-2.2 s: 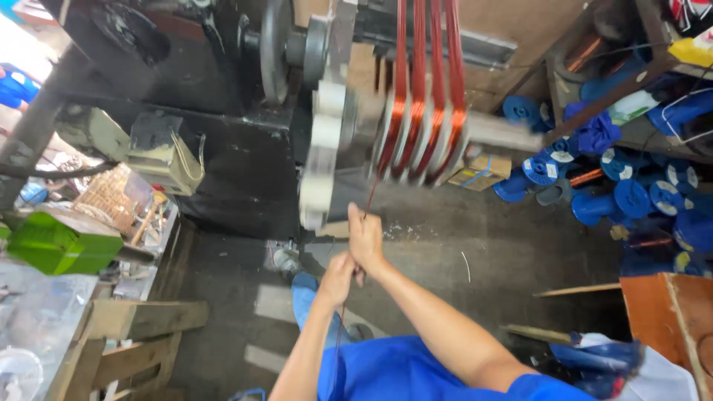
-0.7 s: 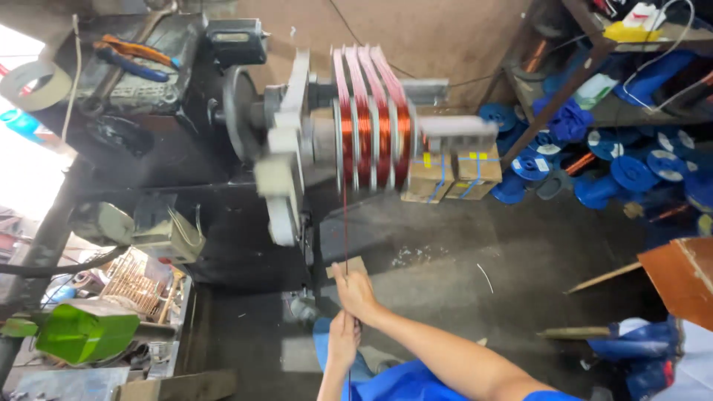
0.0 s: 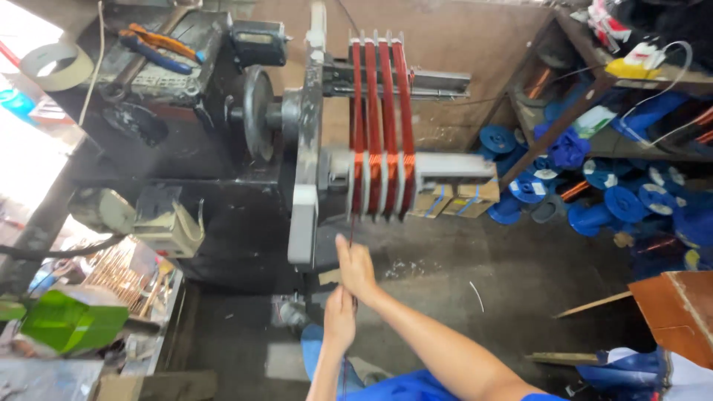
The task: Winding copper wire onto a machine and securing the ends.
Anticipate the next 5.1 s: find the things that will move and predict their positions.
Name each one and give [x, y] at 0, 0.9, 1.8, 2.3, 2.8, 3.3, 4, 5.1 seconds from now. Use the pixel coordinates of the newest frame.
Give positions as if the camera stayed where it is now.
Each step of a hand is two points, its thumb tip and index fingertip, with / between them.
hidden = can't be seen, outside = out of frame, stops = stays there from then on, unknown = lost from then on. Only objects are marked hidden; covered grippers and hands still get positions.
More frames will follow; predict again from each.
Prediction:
copper wire strand: [351, 239] [355, 251] [356, 204] [350, 229] [351, 238] [353, 210] [352, 244] [359, 228]
left hand: [346, 285]/[353, 296] [354, 301]/[360, 316] [353, 259]/[358, 275] [348, 279]/[353, 296] [349, 286]/[356, 302] [348, 255]/[358, 276] [353, 297]/[356, 314] [356, 278]/[359, 301]
right hand: [339, 232]/[348, 261] [343, 253]/[351, 277] [343, 206]/[355, 233] [338, 233]/[349, 259] [339, 243]/[343, 265] [339, 206]/[344, 237] [340, 249]/[349, 272] [344, 230]/[353, 259]

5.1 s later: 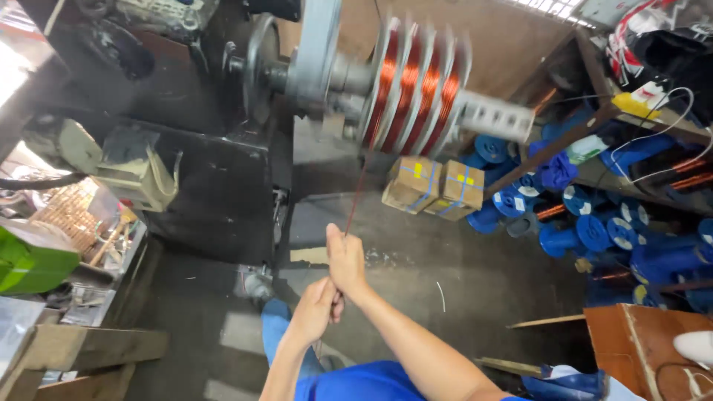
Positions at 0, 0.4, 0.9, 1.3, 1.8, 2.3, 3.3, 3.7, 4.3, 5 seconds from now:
copper wire strand: [348, 228] [336, 247] [333, 251] [325, 272] [335, 255] [347, 215] [325, 248] [337, 223] [343, 213] [338, 242]
left hand: [336, 281]/[335, 305] [325, 295]/[328, 311] [326, 299]/[326, 319] [318, 322]/[318, 341] [321, 308]/[322, 324] [333, 265]/[339, 282] [317, 303]/[318, 326] [323, 274]/[323, 285] [331, 267]/[334, 289] [325, 305]/[329, 308]
right hand: [332, 229]/[336, 260] [324, 245]/[330, 271] [322, 256]/[326, 276] [310, 275]/[315, 300] [319, 254]/[322, 279] [330, 203]/[331, 241] [312, 249]/[315, 276] [326, 218]/[332, 248] [327, 209]/[333, 243] [326, 236]/[327, 265]

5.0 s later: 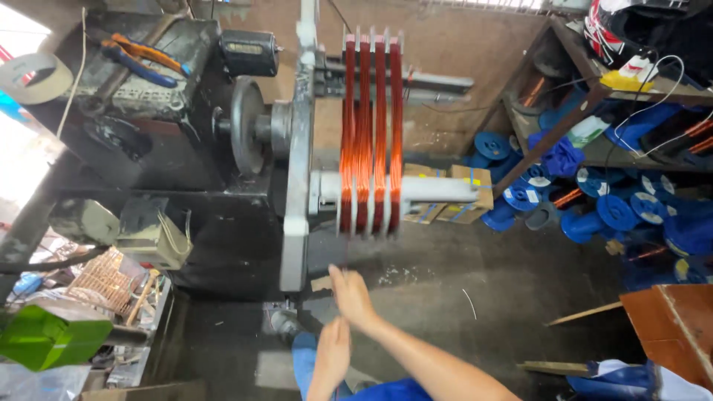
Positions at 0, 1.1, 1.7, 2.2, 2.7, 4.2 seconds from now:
copper wire strand: [345, 266] [348, 285] [353, 277] [345, 275] [349, 250] [355, 236]
white wire guide sleeve: hidden [345, 340] [351, 334] [348, 326] [346, 315] [348, 297]
left hand: [343, 330]/[348, 331] [348, 342]/[345, 367] [352, 337]/[349, 365] [341, 336]/[340, 366] [349, 324]/[348, 359] [355, 304]/[350, 345]
right hand: [332, 263]/[337, 291] [332, 295]/[344, 323] [335, 285]/[354, 309] [329, 277]/[343, 313] [330, 254]/[343, 294] [333, 237]/[345, 275]

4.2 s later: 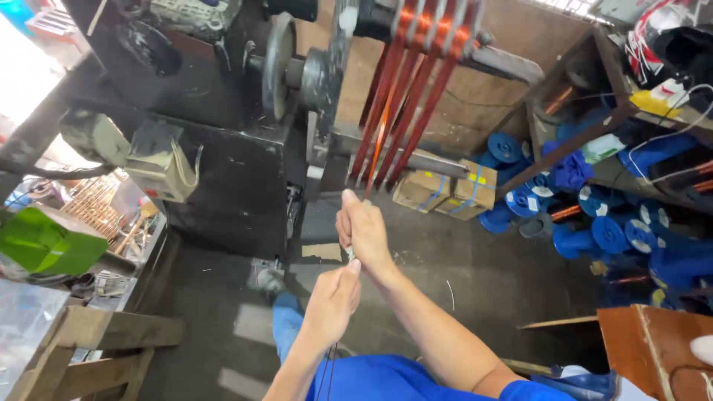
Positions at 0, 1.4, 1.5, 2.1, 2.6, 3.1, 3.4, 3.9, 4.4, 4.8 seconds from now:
copper wire strand: [368, 196] [348, 232] [347, 236] [349, 247] [359, 228] [359, 213] [367, 192] [370, 178] [360, 208] [374, 170]
white wire guide sleeve: [351, 254] [336, 280] [334, 286] [336, 300] [343, 286] [346, 266] [350, 247] [353, 243] [345, 262] [357, 227]
left hand: [356, 262]/[345, 299] [339, 283]/[332, 312] [338, 288]/[330, 319] [339, 307]/[330, 336] [343, 293]/[337, 326] [347, 273]/[344, 310] [353, 255]/[345, 291] [360, 253]/[345, 291] [350, 266]/[340, 298] [363, 237]/[350, 272]
right hand: [346, 193]/[352, 232] [335, 229]/[340, 259] [334, 235]/[341, 263] [335, 247]/[344, 277] [343, 227]/[347, 264] [344, 210]/[347, 250] [348, 186]/[356, 227] [347, 176]/[357, 217] [343, 202]/[348, 238] [352, 169]/[354, 214]

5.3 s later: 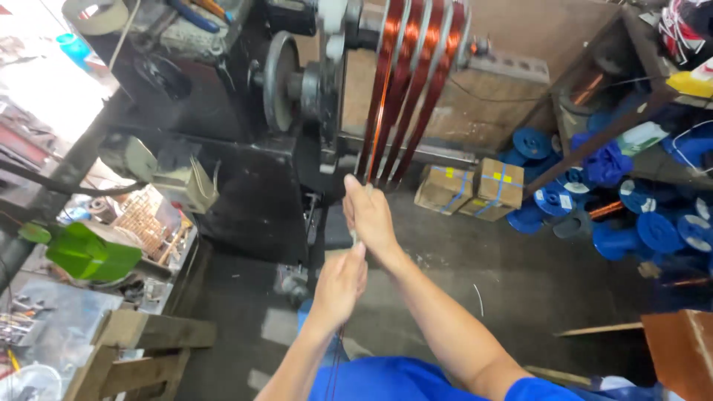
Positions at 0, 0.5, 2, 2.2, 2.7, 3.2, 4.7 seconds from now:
copper wire strand: [369, 178] [360, 223] [357, 206] [357, 218] [358, 212] [360, 205] [362, 203]
white wire guide sleeve: [355, 237] [347, 277] [344, 260] [343, 270] [340, 267] [343, 258] [344, 259]
left hand: [360, 244]/[355, 284] [350, 282]/[352, 317] [348, 267]/[344, 306] [348, 277]/[343, 313] [346, 276]/[335, 307] [349, 267]/[342, 306] [350, 265]/[343, 305]
right hand: [348, 176]/[352, 219] [346, 221]/[347, 256] [339, 205]/[338, 249] [338, 216]/[337, 258] [336, 212]/[341, 254] [340, 205]/[342, 244] [341, 201]/[339, 246]

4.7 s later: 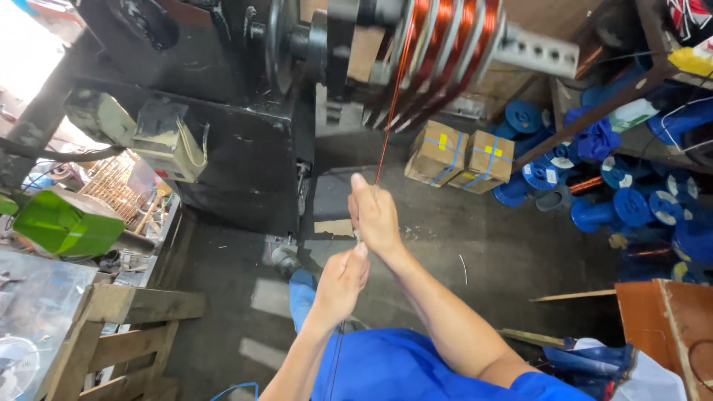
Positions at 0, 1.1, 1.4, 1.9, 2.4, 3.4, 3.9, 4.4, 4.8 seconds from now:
copper wire strand: [378, 178] [364, 211] [360, 213] [365, 216] [379, 163] [387, 141] [383, 126] [376, 145] [355, 189]
white wire guide sleeve: [358, 236] [351, 260] [347, 263] [351, 267] [364, 226] [369, 206] [366, 187] [359, 198] [345, 239]
left hand: [363, 243]/[357, 283] [353, 264]/[347, 291] [349, 268]/[342, 293] [353, 273]/[343, 298] [362, 232]/[358, 268] [375, 213]/[360, 252] [371, 192]/[368, 242] [362, 203]/[363, 241] [344, 249]/[335, 262]
right hand: [356, 175]/[353, 223] [350, 210]/[355, 240] [345, 213]/[354, 242] [350, 216]/[361, 245] [360, 162]/[362, 208] [361, 137]/[373, 181] [358, 119]/[364, 163] [353, 139]/[349, 181] [343, 186]/[349, 217]

